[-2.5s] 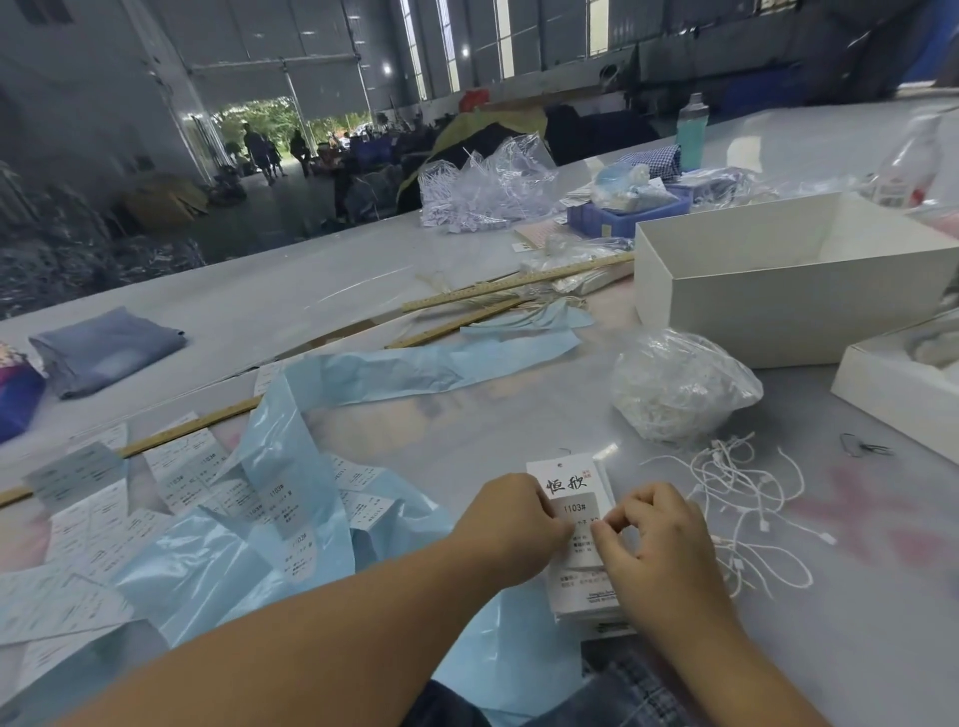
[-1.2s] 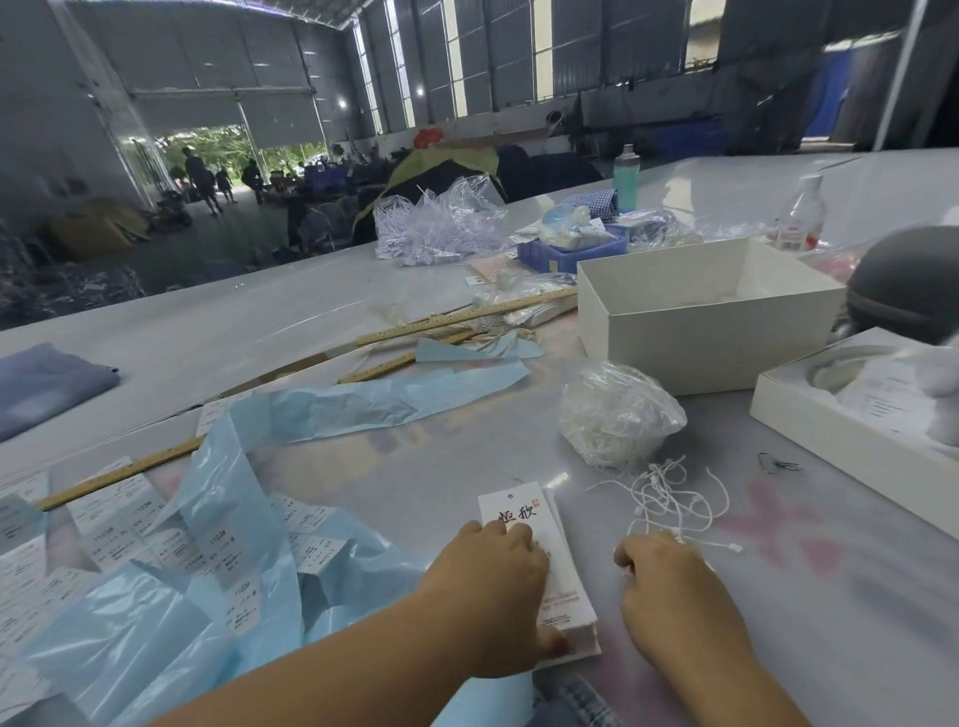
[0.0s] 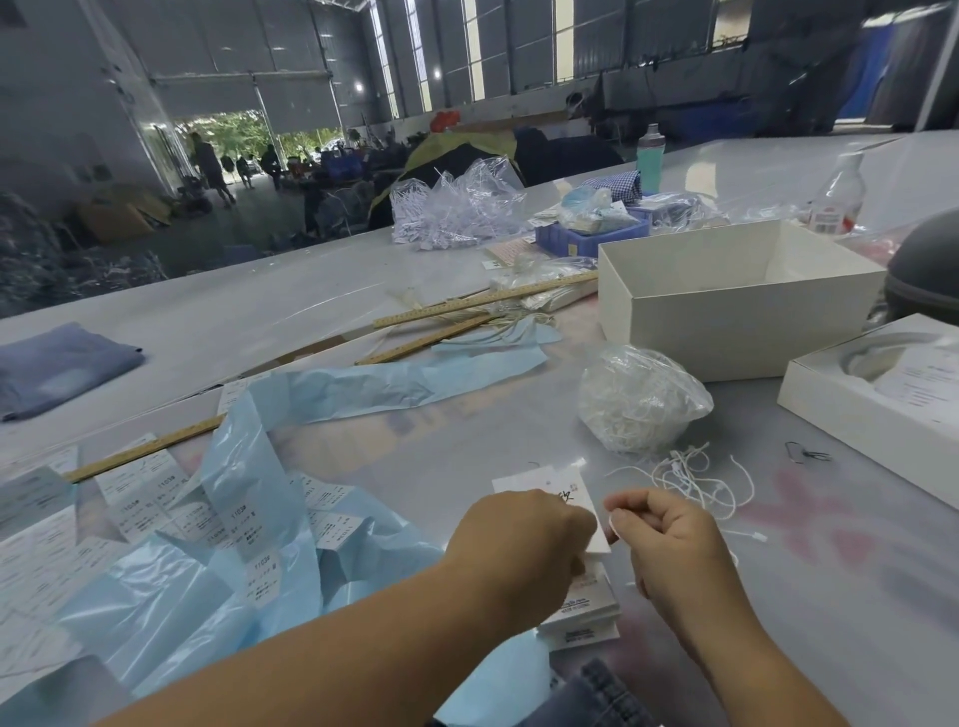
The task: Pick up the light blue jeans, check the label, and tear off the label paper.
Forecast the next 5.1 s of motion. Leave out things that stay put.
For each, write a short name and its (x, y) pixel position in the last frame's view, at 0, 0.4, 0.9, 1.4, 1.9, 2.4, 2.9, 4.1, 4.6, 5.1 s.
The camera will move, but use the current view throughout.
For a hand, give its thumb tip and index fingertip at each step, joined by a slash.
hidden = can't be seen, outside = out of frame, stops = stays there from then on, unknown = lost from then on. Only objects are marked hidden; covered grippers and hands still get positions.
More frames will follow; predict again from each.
white paper hang tag: (578, 517) (579, 530) (580, 547) (570, 552) (552, 547) (560, 470) (584, 483) (553, 594) (603, 600) (507, 612)
white tag string: (617, 535) (609, 537) (595, 523) (596, 539) (587, 530) hidden hidden (593, 476) (610, 496) (645, 555)
left hand: (576, 547)/(562, 548) (588, 592)/(563, 578) (592, 581)/(563, 586) (594, 550)/(543, 534) (601, 503)/(537, 513) (538, 411)/(515, 466) (614, 578)/(604, 574) (571, 469)/(570, 458) (606, 483)/(589, 485) (604, 496)/(612, 497)
right hand: (614, 514)/(604, 511) (611, 514)/(600, 511) (596, 532)/(594, 544) (592, 517)/(592, 494) (569, 541)/(569, 527) (593, 560)/(592, 576) (614, 479)/(598, 532) (598, 490)/(598, 465) (599, 493)/(592, 474) (604, 503)/(587, 504)

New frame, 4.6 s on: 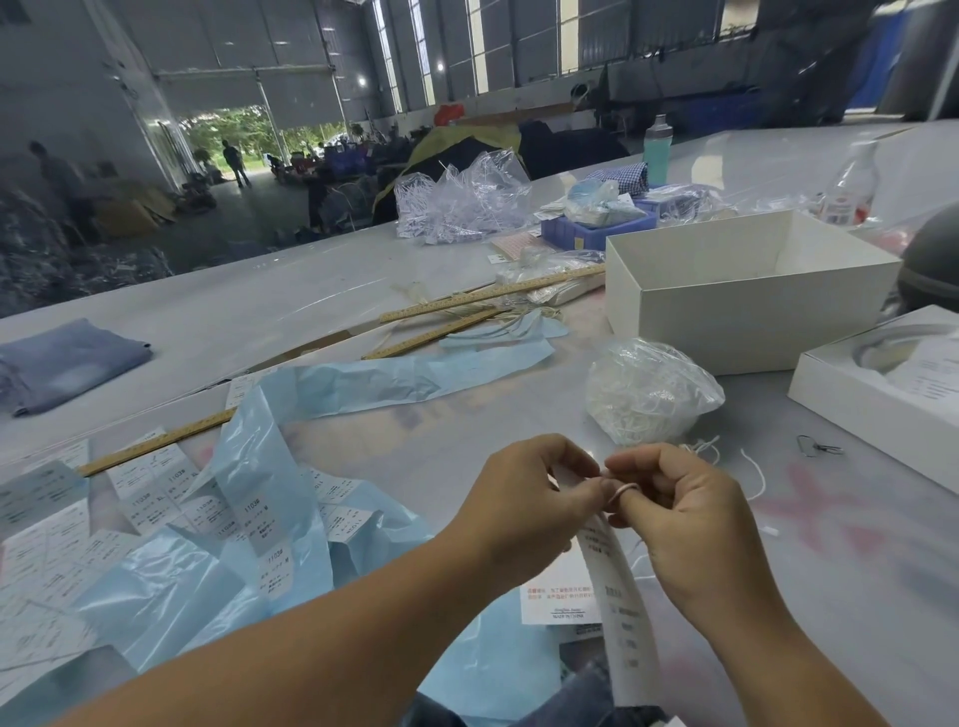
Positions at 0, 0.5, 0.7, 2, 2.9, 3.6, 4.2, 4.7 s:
white paper hang tag: (614, 592) (521, 603) (460, 611) hidden hidden hidden hidden hidden
white tag string: (620, 489) (658, 548) (632, 427) hidden hidden hidden hidden hidden
left hand: (617, 475)/(600, 477) (616, 489)/(624, 489) (603, 411)/(589, 433) unknown
right hand: (609, 486)/(603, 467) (616, 495)/(599, 496) (642, 420)/(617, 439) unknown

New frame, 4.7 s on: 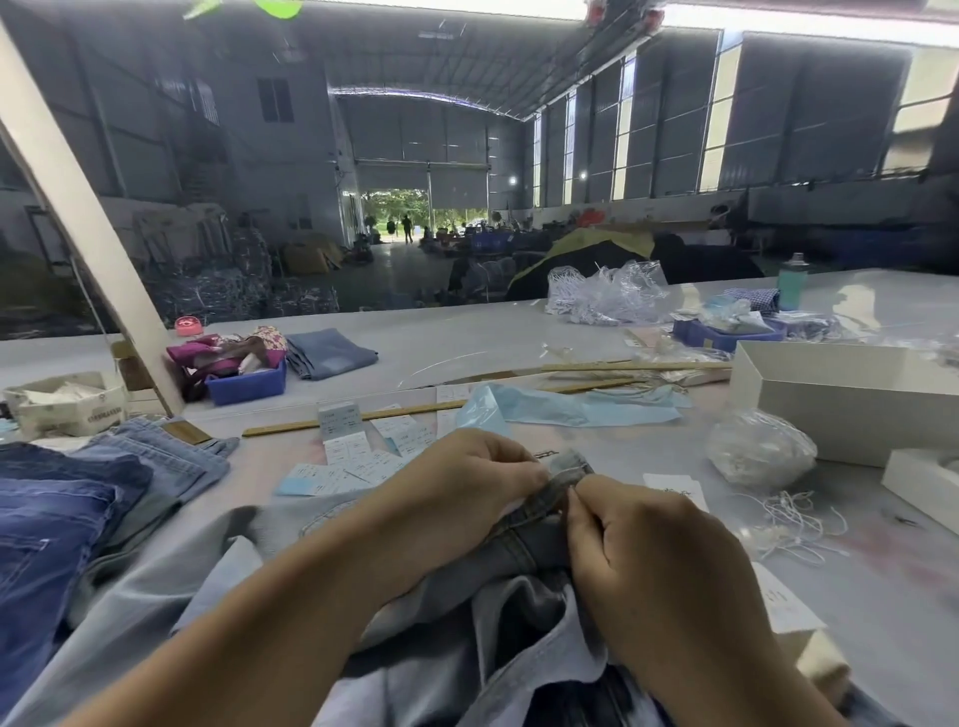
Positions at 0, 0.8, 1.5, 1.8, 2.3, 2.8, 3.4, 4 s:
white paper hang tag: hidden (415, 523) (414, 508) (435, 507) (431, 521) (467, 488) (421, 551) (413, 567)
white tag string: hidden hidden (535, 451) (517, 435) (500, 436) hidden hidden (525, 454)
light blue jeans: (427, 600) (430, 599) (420, 606) (308, 582) stops
left hand: (553, 473)/(562, 506) (534, 469)/(577, 474) (505, 420)/(513, 422) (519, 429)/(519, 436) (494, 462)/(517, 426) (493, 460)/(510, 408) (479, 461)/(508, 457) (507, 479)/(508, 494)
right hand: (558, 508)/(605, 543) (535, 479)/(545, 475) (545, 463)/(585, 480) (500, 442)/(504, 436) (496, 439)/(495, 469) (495, 457)/(529, 510) (495, 465)/(525, 520) (491, 490)/(541, 543)

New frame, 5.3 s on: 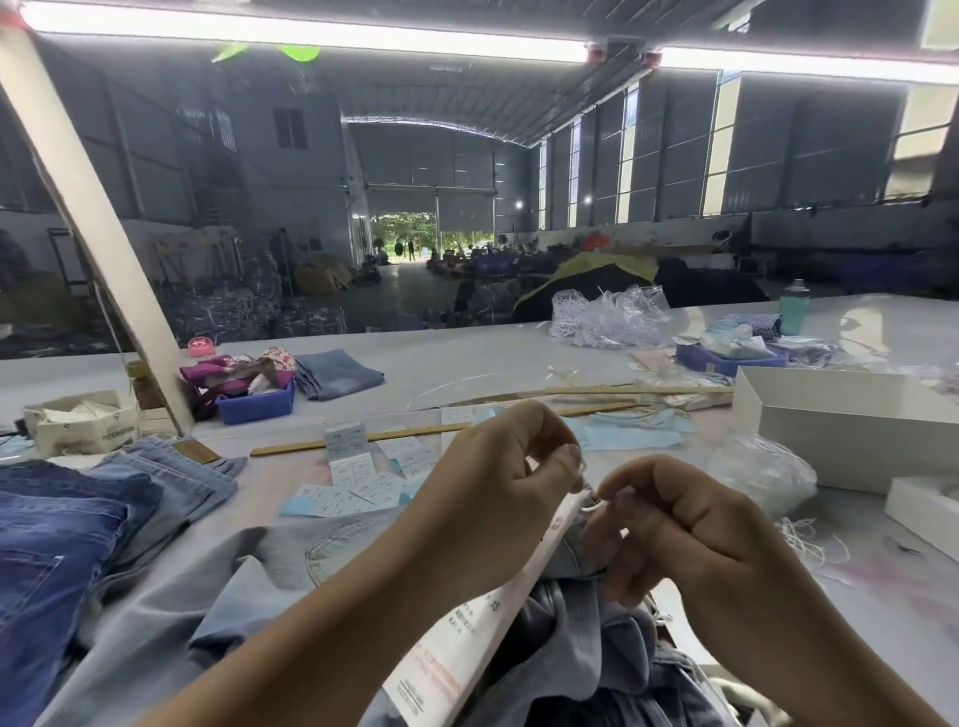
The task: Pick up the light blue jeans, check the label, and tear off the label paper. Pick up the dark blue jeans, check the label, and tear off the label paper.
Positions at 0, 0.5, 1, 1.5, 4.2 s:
white paper hang tag: (477, 627) (465, 645) (467, 651) (456, 678) hidden
white tag string: (590, 502) (609, 499) (613, 497) (600, 494) hidden
dark blue jeans: (48, 577) (48, 577) (48, 577) (48, 577) outside
left hand: (571, 450)/(580, 472) (588, 463)/(591, 477) (592, 487)/(595, 497) (602, 500)/(596, 475) outside
right hand: (624, 501)/(595, 504) (637, 522)/(618, 488) (658, 535)/(612, 496) (633, 526)/(600, 498) (119, 655)/(205, 627)

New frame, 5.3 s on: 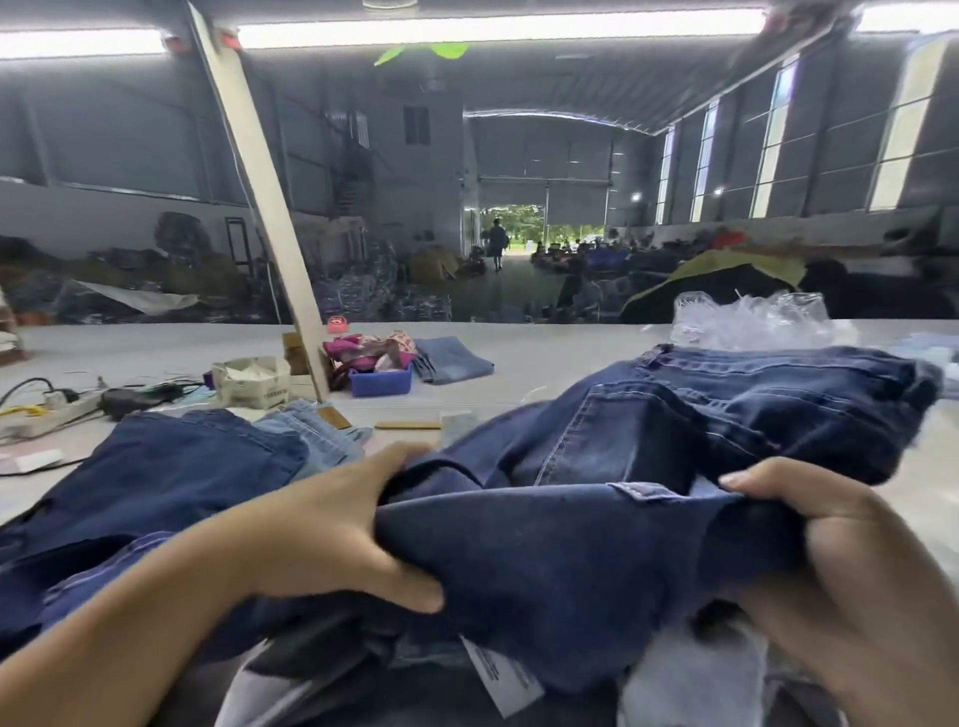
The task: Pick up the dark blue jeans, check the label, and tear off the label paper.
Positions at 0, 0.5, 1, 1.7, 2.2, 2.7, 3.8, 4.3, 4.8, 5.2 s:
dark blue jeans: (599, 517) (550, 417) (572, 452) (538, 469) (426, 495) (490, 476) (443, 567) (485, 500) (503, 508) (560, 401)
left hand: (439, 607)/(464, 461) (469, 365)/(455, 365) (591, 326)/(593, 409) (459, 342)/(508, 449) (370, 349)/(370, 367) (389, 371)/(377, 423) (342, 602)/(355, 528) unknown

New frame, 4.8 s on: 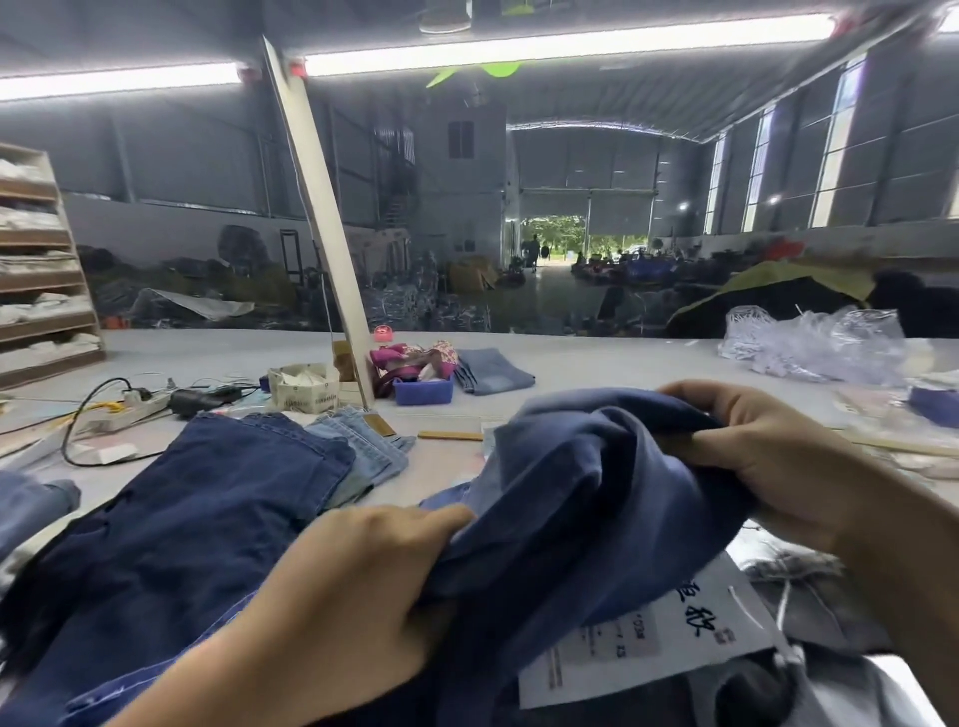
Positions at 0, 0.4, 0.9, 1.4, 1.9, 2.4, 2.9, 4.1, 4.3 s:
dark blue jeans: (569, 532) (631, 428) (736, 553) (631, 559) (530, 617) (521, 626) (470, 692) (510, 619) (521, 616)
left hand: (447, 632)/(459, 581) (525, 397)/(514, 382) (636, 629)/(638, 508) (459, 490)/(496, 459) (403, 539)/(410, 533) (361, 473)/(340, 431) (356, 570)/(361, 527) (355, 667)/(348, 643) (371, 712)/(390, 689)
right hand: (655, 464)/(623, 431) (746, 365)/(734, 344) (749, 435)/(722, 377) (691, 509)/(657, 413) (510, 547)/(459, 517) (527, 542)/(472, 509) (315, 650)/(348, 537) (566, 481)/(570, 500) (571, 467)/(564, 475)

